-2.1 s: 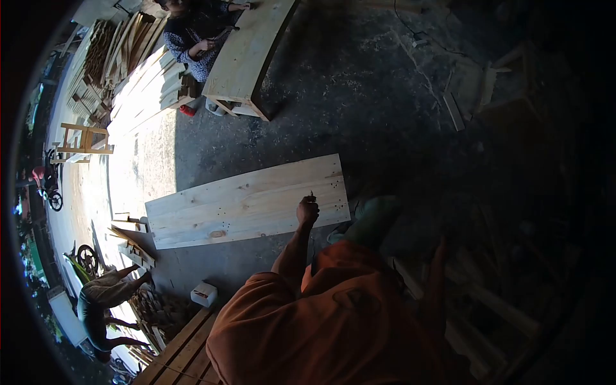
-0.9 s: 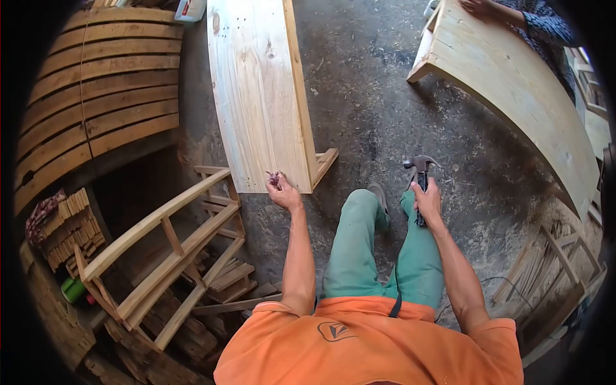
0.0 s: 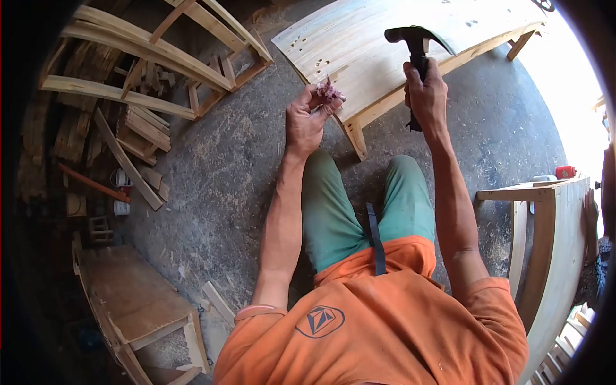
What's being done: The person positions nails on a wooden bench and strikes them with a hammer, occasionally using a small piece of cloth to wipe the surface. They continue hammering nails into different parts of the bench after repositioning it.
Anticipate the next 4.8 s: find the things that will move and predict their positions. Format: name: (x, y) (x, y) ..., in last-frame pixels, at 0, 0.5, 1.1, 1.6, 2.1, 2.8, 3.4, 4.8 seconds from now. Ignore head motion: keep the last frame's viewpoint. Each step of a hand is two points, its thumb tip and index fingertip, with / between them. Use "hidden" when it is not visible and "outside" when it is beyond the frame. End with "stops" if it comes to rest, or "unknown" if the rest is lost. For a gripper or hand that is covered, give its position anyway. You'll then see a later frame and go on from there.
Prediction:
claw hammer: (418, 58) (414, 66) (412, 75) (411, 76) (409, 79) (404, 78) (402, 80) (403, 85)
small pink cloth bundle with nails: (328, 93) (301, 94) (316, 111) (317, 111) (317, 110) (307, 105) (296, 99) (331, 103)
left hand: (340, 102)/(333, 89) (317, 98)/(312, 93) (320, 104)/(322, 105) (320, 105)/(318, 107) (325, 109)/(322, 105) (331, 112)/(324, 106) (300, 103)/(298, 98) (340, 110)/(338, 105)
right hand: (408, 65)/(412, 71) (398, 77)/(417, 71) (379, 101)/(413, 74) (378, 101)/(411, 73) (378, 99)/(409, 75) (387, 94)/(407, 72) (382, 95)/(403, 77) (387, 106)/(411, 77)

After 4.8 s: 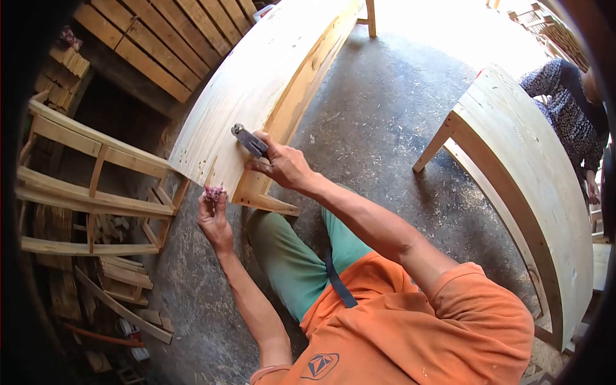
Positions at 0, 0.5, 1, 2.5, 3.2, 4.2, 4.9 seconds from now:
claw hammer: (252, 144) (255, 143) (254, 144) (275, 118) (255, 126) (260, 134) (262, 137)
small pink cloth bundle with nails: (213, 193) (214, 194) (208, 197) (169, 180) (175, 172) (195, 171) (221, 172)
left hand: (221, 195)/(219, 191) (222, 194)/(219, 189) (218, 195)/(214, 189) (169, 177)/(173, 176) (170, 169)/(177, 167) (201, 173)/(199, 168) (227, 179)/(226, 171)
right hand: (250, 169)/(256, 134) (249, 172)/(258, 132) (250, 171)/(260, 133) (271, 136)/(281, 117) (251, 146)/(271, 134) (255, 153)/(262, 133) (252, 160)/(260, 131)

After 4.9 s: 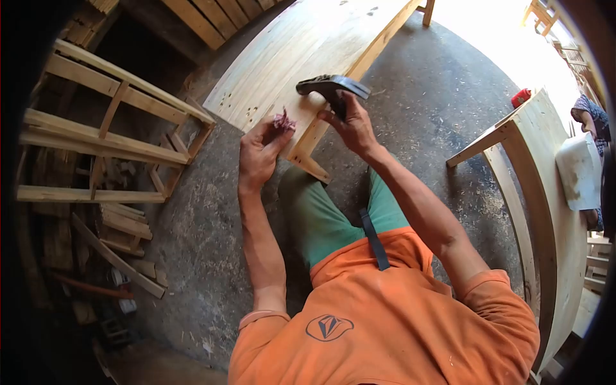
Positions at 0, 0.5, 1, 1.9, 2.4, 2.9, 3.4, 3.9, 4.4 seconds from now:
claw hammer: (334, 95) (334, 95) (334, 95) (294, 119) (280, 111) (282, 122) (280, 101) (277, 123) (268, 98)
small pink cloth bundle with nails: (283, 122) (275, 136) (272, 137) (255, 123) (254, 125) (252, 134) (255, 135) (248, 123) (250, 125)
left hand: (290, 132)/(288, 122) (284, 147)/(280, 134) (281, 146)/(276, 135) (278, 144)/(258, 123) (277, 145)/(257, 121) (279, 147)/(256, 132) (276, 147)/(257, 131) (279, 145)/(251, 123) (280, 148)/(251, 125)
right hand: (319, 117)/(332, 88) (319, 113)/(333, 91) (318, 116)/(333, 90) (303, 140)/(301, 109) (289, 133)/(282, 103) (295, 144)/(292, 123) (289, 127)/(290, 102) (289, 133)/(288, 109) (281, 122)/(281, 101)

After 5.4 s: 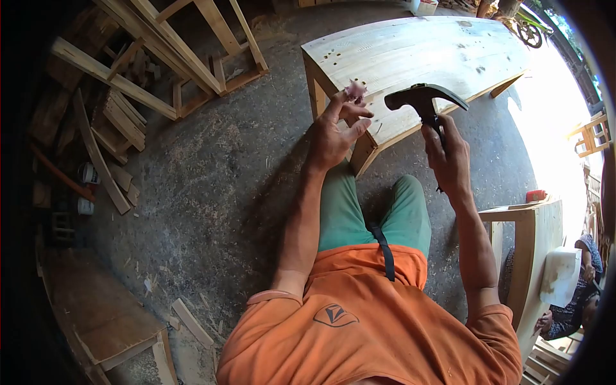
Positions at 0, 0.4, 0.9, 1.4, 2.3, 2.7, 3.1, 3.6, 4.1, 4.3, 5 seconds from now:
claw hammer: (427, 110) (423, 111) (431, 97) (411, 113) (429, 101) (452, 92) (408, 110) (434, 100) (424, 107) (460, 104) (441, 42)
small pink cloth bundle with nails: (355, 91) (358, 97) (359, 103) (358, 101) (350, 106) (344, 111) (345, 111) (343, 110) (364, 109) (366, 110) (323, 62)
left hand: (368, 119)/(357, 91) (382, 129)/(363, 98) (383, 133)/(361, 100) (378, 136)/(362, 101) (384, 147)/(368, 110) (380, 144)/(353, 104) (382, 145)/(354, 103) (380, 146)/(350, 103) (381, 142)/(362, 104) (383, 143)/(369, 108) (342, 115)/(330, 95)
right hand: (427, 127)/(430, 119) (424, 132)/(430, 118) (433, 124)/(441, 115) (417, 136)/(422, 125) (432, 124)/(441, 116) (429, 124)/(437, 113) (422, 128)/(430, 120) (426, 125)/(436, 113) (428, 126)/(438, 117) (458, 118)/(466, 118) (442, 40)/(446, 37)

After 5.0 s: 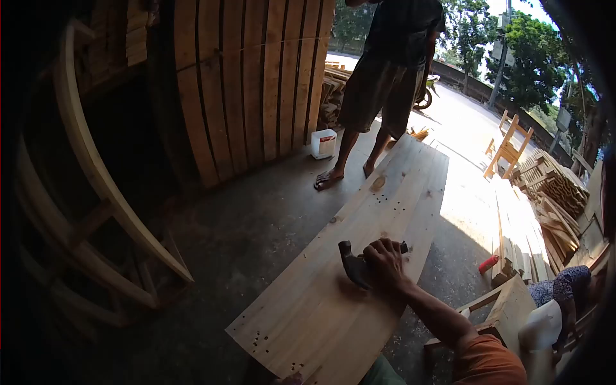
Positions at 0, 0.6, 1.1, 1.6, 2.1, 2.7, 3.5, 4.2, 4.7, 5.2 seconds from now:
claw hammer: (364, 264) (348, 257) (358, 237) (413, 246) (439, 267) hidden hidden hidden hidden (419, 287)
small pink cloth bundle with nails: (251, 322) (222, 275) (288, 242) (318, 281) (327, 290) (325, 279) (320, 280) (320, 283) (324, 284) (444, 271)
left hand: outside (228, 277)/(225, 277) (291, 245)/(291, 244) (339, 298)/(320, 283) (340, 298)/(324, 289) (338, 287)/(325, 280) (330, 288)/(320, 281) (329, 289)/(320, 283) (334, 289)/(324, 283) (447, 280)/(445, 269)
right hand: (364, 259)/(368, 255) (365, 254)/(363, 248) (368, 250)/(372, 244) (399, 248)/(399, 248) (430, 277)/(433, 277) (405, 251)/(410, 245) (362, 252)/(364, 250) (352, 235)/(352, 235) (373, 223)/(371, 223) (451, 266)/(448, 264)

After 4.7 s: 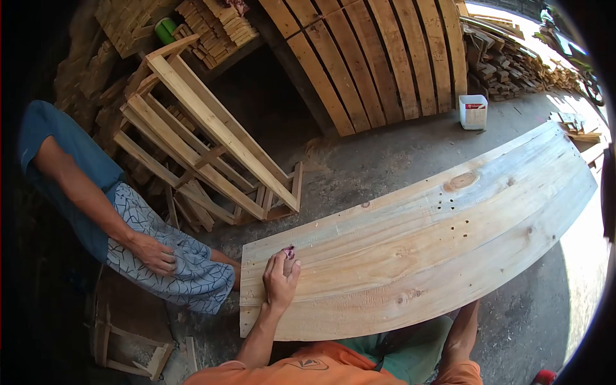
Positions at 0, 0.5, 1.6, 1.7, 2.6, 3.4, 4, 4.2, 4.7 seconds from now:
claw hammer: hidden (462, 341) (462, 341) (462, 341) (462, 341) outside (602, 191) (561, 109) (448, 154)
long wooden bench: (433, 241) (433, 241) (430, 236) (440, 236) (473, 233) stops
small pink cloth bundle with nails: (289, 253) (403, 355) (269, 321) (270, 319) (341, 309) (374, 295) (406, 269) (376, 328) hidden
left hand: (297, 263)/(288, 252) (397, 366)/(403, 353) (271, 329)/(270, 316) (272, 325)/(270, 313) (345, 316)/(346, 307) (375, 303)/(378, 296) (413, 265)/(403, 259) (410, 340)/(396, 343) (393, 331)/(394, 324)
right hand: (469, 232)/(470, 230) (432, 359)/(434, 354) (453, 311)/(434, 310) (459, 303)/(438, 297) (453, 349)/(460, 354) outside (597, 196)/(598, 200) (562, 116)/(566, 123) (456, 158)/(461, 164)

